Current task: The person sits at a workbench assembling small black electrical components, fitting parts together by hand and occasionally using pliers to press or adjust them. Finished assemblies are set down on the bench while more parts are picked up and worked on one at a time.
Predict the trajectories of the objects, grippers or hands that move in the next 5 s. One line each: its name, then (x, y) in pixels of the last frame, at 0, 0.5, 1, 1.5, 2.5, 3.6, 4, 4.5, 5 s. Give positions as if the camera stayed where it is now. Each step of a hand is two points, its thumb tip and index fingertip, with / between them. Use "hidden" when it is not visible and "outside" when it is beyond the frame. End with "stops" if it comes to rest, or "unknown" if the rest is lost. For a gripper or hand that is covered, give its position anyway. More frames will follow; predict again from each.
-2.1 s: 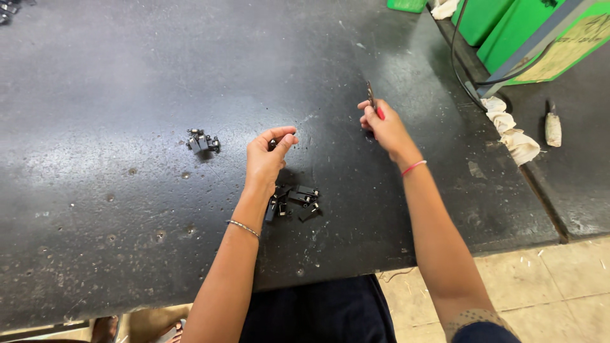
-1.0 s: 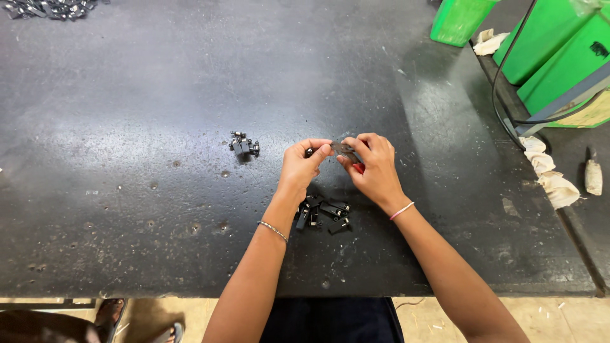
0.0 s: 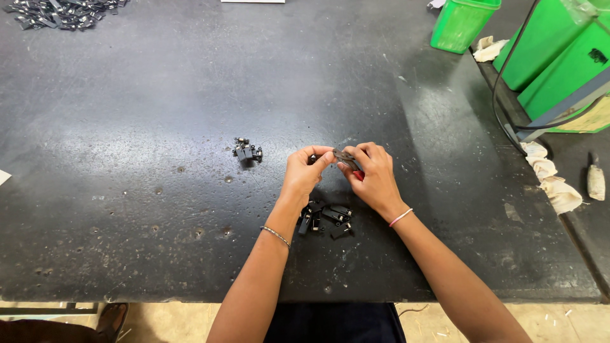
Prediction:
red-handled pliers: (351, 165) (350, 165) (350, 165) (350, 165) (415, 154) (407, 159) stops
small black electrical component: (313, 158) (313, 159) (314, 159) (313, 161) (316, 159) hidden hidden (346, 162) (346, 162)
left hand: (332, 154)/(333, 152) (331, 155)/(333, 153) (331, 155)/(332, 153) (333, 156)/(333, 154) (333, 156)/(334, 150) (330, 153)/(329, 146) (331, 153)/(332, 147) (344, 156)/(346, 148) (340, 156)/(344, 150)
right hand: (341, 167)/(346, 151) (340, 167)/(346, 152) (340, 167)/(346, 153) (342, 167)/(347, 157) (370, 161)/(380, 141) (382, 151)/(375, 149) (379, 155)/(374, 154) (376, 156)/(373, 149) (359, 154)/(357, 151)

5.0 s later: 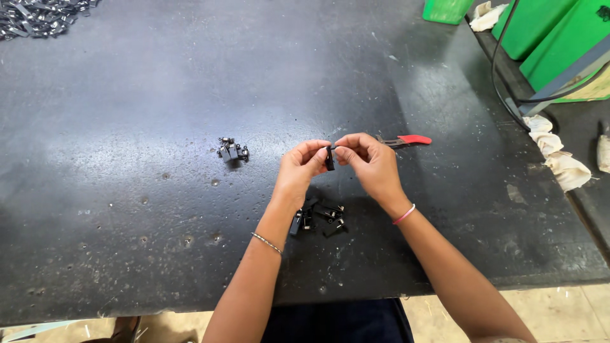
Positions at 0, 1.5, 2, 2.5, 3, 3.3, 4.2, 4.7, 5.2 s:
small black electrical component: (330, 158) hidden hidden hidden (316, 162) (337, 163) hidden hidden (212, 161)
right hand: (341, 149)/(340, 146) (353, 156)/(349, 156) (355, 160)/(352, 154) (357, 158)/(348, 165) (352, 166)/(350, 157) (357, 159)/(355, 153) (331, 159)/(332, 157) (338, 155)/(338, 152) (305, 211)/(296, 201)

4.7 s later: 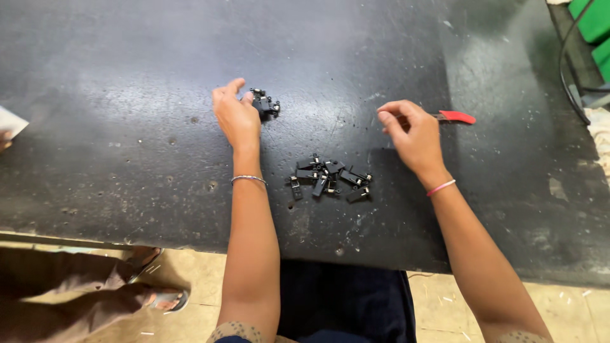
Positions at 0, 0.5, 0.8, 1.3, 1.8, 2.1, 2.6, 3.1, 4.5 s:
red-handled pliers: (446, 117) (446, 117) (446, 117) (446, 117) (446, 117) (446, 117) (446, 117) (446, 117) (426, 103)
small black electrical component: (333, 168) (330, 165) (351, 127) (353, 117) (364, 126) (357, 132) (349, 134) (342, 136) (342, 136)
tiny black pin: hidden hidden hidden hidden hidden hidden (375, 108) (367, 117) (351, 97)
left hand: (249, 94)/(241, 81) (302, 89)/(301, 79) (321, 96)/(326, 90) (348, 108)/(347, 98) (363, 120)/(364, 105) (362, 117)/(362, 114) (343, 121)/(343, 116) (363, 111)/(365, 106) (348, 100)/(352, 94)
right hand: (381, 117)/(380, 114) (338, 169)/(330, 158) (363, 129)/(362, 123) (365, 127)/(363, 118) (375, 118)/(372, 114) (372, 123)/(372, 117) (384, 111)/(379, 111) (380, 120)/(375, 122) (424, 102)/(419, 106)

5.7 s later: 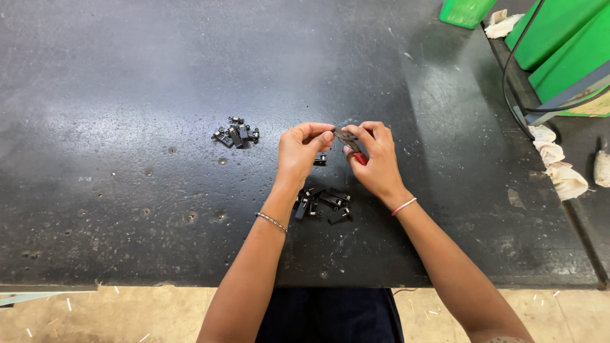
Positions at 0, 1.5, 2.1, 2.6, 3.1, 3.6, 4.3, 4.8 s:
red-handled pliers: (352, 146) (349, 147) (349, 148) (348, 149) (346, 149) (345, 150) (416, 142) (415, 138)
tiny black pin: (334, 131) (332, 133) (332, 135) (331, 136) (330, 137) (329, 135) (331, 136) (342, 144)
left hand: (330, 134)/(331, 127) (331, 135)/(332, 131) (331, 137)/(332, 134) (330, 139)/(331, 135) (329, 140)/(328, 133) (328, 140)/(311, 115) (330, 140)/(323, 120) (337, 146)/(338, 133)
right hand: (348, 151)/(347, 130) (344, 151)/(346, 133) (348, 154)/(346, 137) (348, 155)/(347, 140) (348, 156)/(346, 142) (347, 156)/(345, 144) (374, 145)/(389, 125) (350, 146)/(342, 140)

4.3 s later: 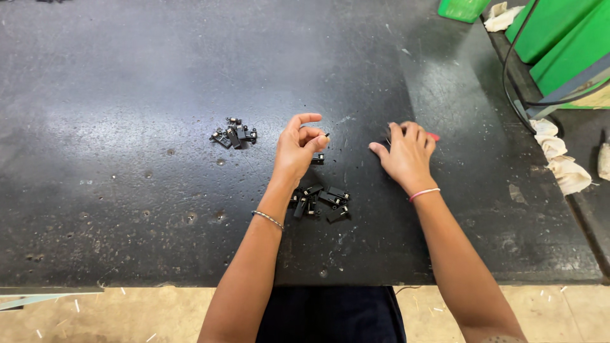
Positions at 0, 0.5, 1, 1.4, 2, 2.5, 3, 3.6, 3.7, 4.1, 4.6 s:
small black electrical component: (317, 159) (317, 159) (317, 159) (317, 155) (333, 142) (337, 145) (338, 145) (339, 146) (339, 144) (335, 144) (332, 146)
tiny black pin: (327, 134) (337, 142) (343, 138) (348, 135) (343, 135) hidden hidden hidden hidden hidden hidden
left hand: (326, 139)/(318, 119) (333, 145)/(335, 132) (311, 143)/(310, 135) (320, 160)/(320, 146) (331, 135)/(335, 128) (335, 137)/(338, 131) (335, 138)/(337, 133) (338, 139)/(339, 133) (338, 138)/(339, 130) (335, 135)/(336, 130) (333, 139)/(334, 135)
right hand: (371, 143)/(386, 123) (345, 144)/(338, 138) (362, 129)/(357, 127) (354, 135)/(350, 130) (350, 136)/(347, 134) (351, 136)/(351, 134) (349, 140)/(352, 133) (350, 140)/(351, 134) (350, 138)/(352, 132) (349, 138)/(352, 132) (345, 141)/(345, 141)

